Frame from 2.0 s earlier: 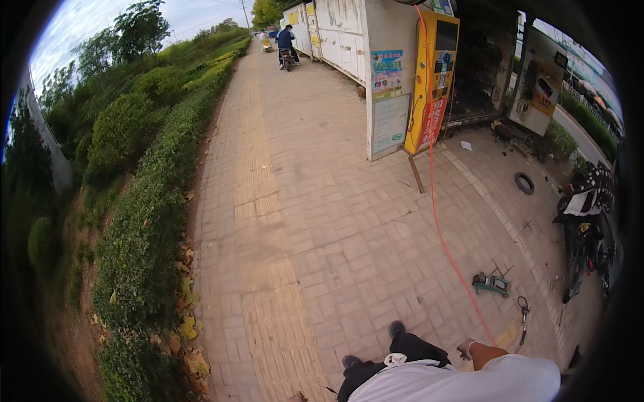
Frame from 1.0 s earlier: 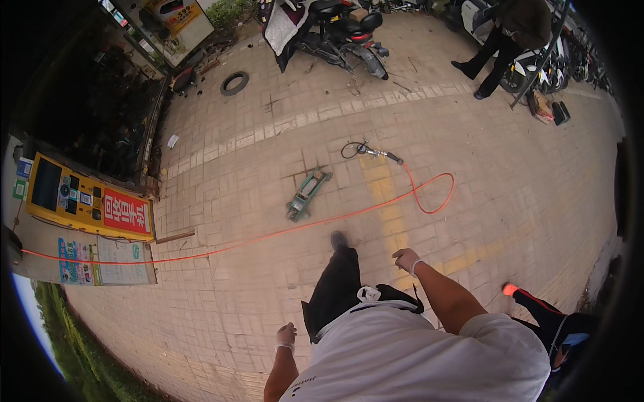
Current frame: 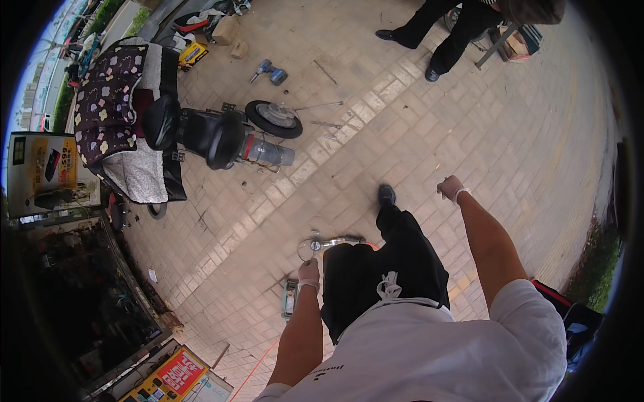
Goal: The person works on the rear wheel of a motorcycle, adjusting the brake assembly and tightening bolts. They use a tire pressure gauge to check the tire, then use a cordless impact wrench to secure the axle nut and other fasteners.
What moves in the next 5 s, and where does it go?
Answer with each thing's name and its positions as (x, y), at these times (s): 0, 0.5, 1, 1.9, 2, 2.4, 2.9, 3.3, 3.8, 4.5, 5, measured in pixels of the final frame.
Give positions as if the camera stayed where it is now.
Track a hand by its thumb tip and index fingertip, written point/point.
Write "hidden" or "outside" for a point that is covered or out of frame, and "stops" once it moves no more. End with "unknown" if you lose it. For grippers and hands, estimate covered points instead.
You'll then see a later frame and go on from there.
rear wheel with black tire and hub motor: (274, 119) (272, 117) (278, 127) (287, 142) (287, 141) (285, 149) (286, 150) (284, 151) (291, 153) (293, 161) (293, 163)
left hand: (313, 258)/(313, 261) (290, 119)/(281, 124) (251, 110)/(247, 116) (285, 179)/(286, 173) (278, 181)/(279, 172) (275, 182)/(281, 168) (278, 180)/(279, 172) (281, 174)/(280, 169) (282, 171)/(282, 165) (281, 175)/(281, 171) (279, 179)/(279, 174)
right hand: (439, 190)/(441, 195) (318, 85)/(325, 91) (259, 94)/(259, 92) (295, 130)/(285, 120) (295, 131)/(280, 122) (288, 149)/(276, 138) (300, 149)/(288, 136) (298, 151)/(286, 138) (299, 143)/(288, 137) (316, 150)/(312, 159) (317, 152)/(312, 160)

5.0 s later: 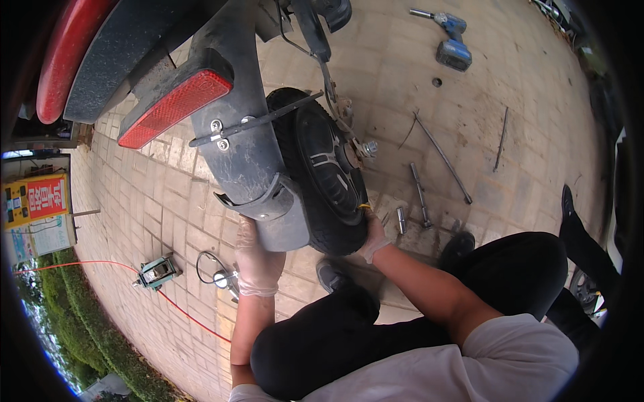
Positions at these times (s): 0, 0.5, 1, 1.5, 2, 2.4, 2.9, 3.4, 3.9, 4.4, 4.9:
rear wheel with black tire and hub motor: (318, 171) (311, 171) (304, 166) (308, 165) (303, 165) (300, 146) (297, 151) (284, 155) (287, 155) (302, 146) (313, 206)
left hand: (241, 216)/(259, 196) (252, 225)/(242, 206) (240, 219)/(250, 201) (251, 218)/(261, 203) (237, 215)/(249, 198) (248, 217)/(259, 202) (281, 250)/(274, 214) (289, 233)/(270, 216) (294, 233)/(276, 215) (314, 232)/(296, 212) (323, 236)/(305, 208)
right hand: (362, 206)/(342, 204) (359, 205)/(339, 202) (360, 202)/(337, 198) (361, 202)/(338, 199) (357, 185)/(329, 190) (325, 201)/(298, 197) (357, 133)/(352, 134) (329, 127)/(325, 133) (323, 134)/(318, 132) (349, 143)/(345, 148) (359, 130)/(355, 143)

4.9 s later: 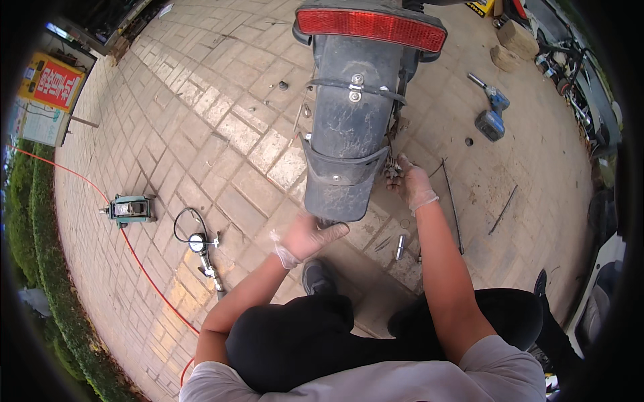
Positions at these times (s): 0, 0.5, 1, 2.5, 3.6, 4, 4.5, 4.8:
rear wheel with black tire and hub motor: (337, 201) (360, 163) (359, 159) (353, 155) (355, 154) (364, 155) (368, 139) (370, 126)
metal brake rod with lever: (299, 121) (299, 121) (299, 121) (290, 113) (287, 110) (285, 105) stops
left hand: (345, 228)/(334, 198) (322, 132)/(327, 138) (324, 131)/(327, 136) (301, 115)/(309, 134) (313, 121)/(317, 132) (320, 132)/(317, 145) (314, 119)/(313, 138) (317, 101)/(317, 123)
right hand: (400, 152)/(391, 163) (415, 164)/(408, 159) (412, 168)/(408, 160) (410, 159)/(401, 159) (412, 159)/(403, 161) (418, 162)/(408, 160) (423, 149)/(413, 147) (424, 142)/(415, 140)

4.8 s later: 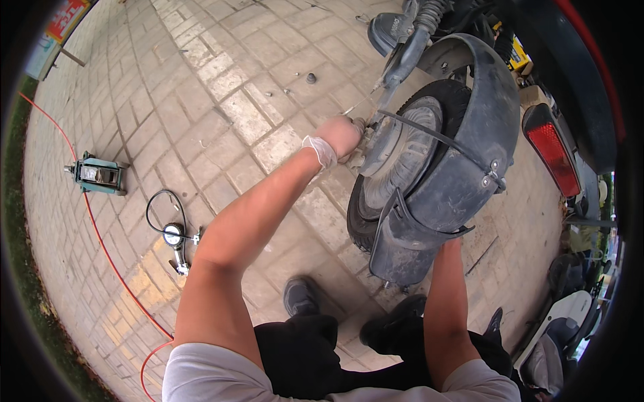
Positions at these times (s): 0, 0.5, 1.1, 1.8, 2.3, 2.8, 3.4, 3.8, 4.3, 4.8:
rear wheel with black tire and hub motor: (402, 159) (410, 151) (412, 148) (411, 140) (405, 140) (408, 139) (408, 140) (405, 137) (456, 165) (463, 154)
metal brake rod with lever: (349, 113) (349, 113) (349, 113) (349, 113) (347, 123) (346, 131) (343, 134) (343, 134) hidden hidden
left hand: (364, 117)/(352, 138) (369, 116)/(354, 124) (364, 109)/(353, 115) (363, 114)/(364, 110) (364, 115)/(360, 118) (341, 120)/(347, 119) (380, 148)/(358, 135) (373, 144)/(355, 142) (401, 230)/(393, 230) (421, 169)/(407, 176)
right hand: (444, 187)/(434, 181) (446, 180)/(437, 174) (444, 182)/(436, 179) (451, 165)/(443, 172) (449, 170)/(443, 181) (453, 172)/(445, 178) (452, 171)/(447, 172) (444, 165)/(439, 175) (437, 156)/(422, 174) (433, 154)/(421, 173)

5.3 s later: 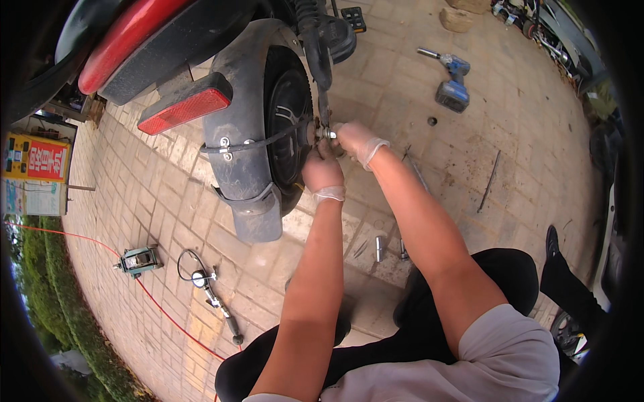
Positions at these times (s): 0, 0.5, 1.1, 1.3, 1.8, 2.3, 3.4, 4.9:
rear wheel with black tire and hub motor: (289, 126) (289, 126) (289, 126) (289, 126) (289, 126) (289, 126) (289, 126) (305, 117)
left hand: (324, 139)/(325, 150) (321, 142)/(326, 136) (323, 135)/(332, 133) (326, 135)/(332, 135) (326, 144)/(319, 157) (323, 144)/(315, 162) (320, 140)/(314, 157) (280, 149)/(286, 145)
right hand: (332, 125)/(334, 143) (334, 130)/(339, 148) (333, 123)/(336, 145) (334, 121)/(337, 143) (342, 91)/(333, 103) (347, 85)/(336, 97) (336, 133)/(339, 123) (426, 128)/(416, 119)

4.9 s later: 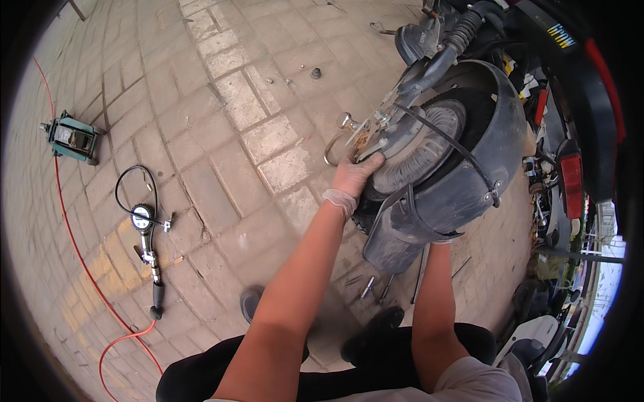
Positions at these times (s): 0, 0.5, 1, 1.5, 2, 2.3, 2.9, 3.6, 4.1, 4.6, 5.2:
rear wheel with black tire and hub motor: (418, 149) (413, 149) (413, 143) (416, 147) (424, 155) (420, 160) (417, 149) (413, 145) (407, 169) (433, 144) (445, 148)
metal brake rod with lever: (342, 136) (342, 136) (342, 136) (342, 136) (353, 133) (340, 109) (363, 124) (360, 122) (319, 111) hidden hidden
left hand: (381, 156)/(362, 146) (378, 155)/(360, 150) (357, 177)/(364, 178) (357, 177)/(363, 177) (355, 156)/(351, 154) (347, 99)/(355, 104) (383, 114)/(372, 127) (376, 105)/(370, 107) (359, 199)/(362, 200) (412, 156)/(417, 155) (420, 161)/(427, 161)
right hand: (449, 212)/(443, 199) (451, 206)/(441, 194) (454, 207)/(442, 194) (454, 207)/(442, 195) (453, 216)/(443, 204) (445, 224)/(435, 214) (385, 197)/(361, 189) (380, 192)/(360, 189) (424, 196)/(429, 189) (420, 189)/(431, 177) (424, 197)/(441, 180)

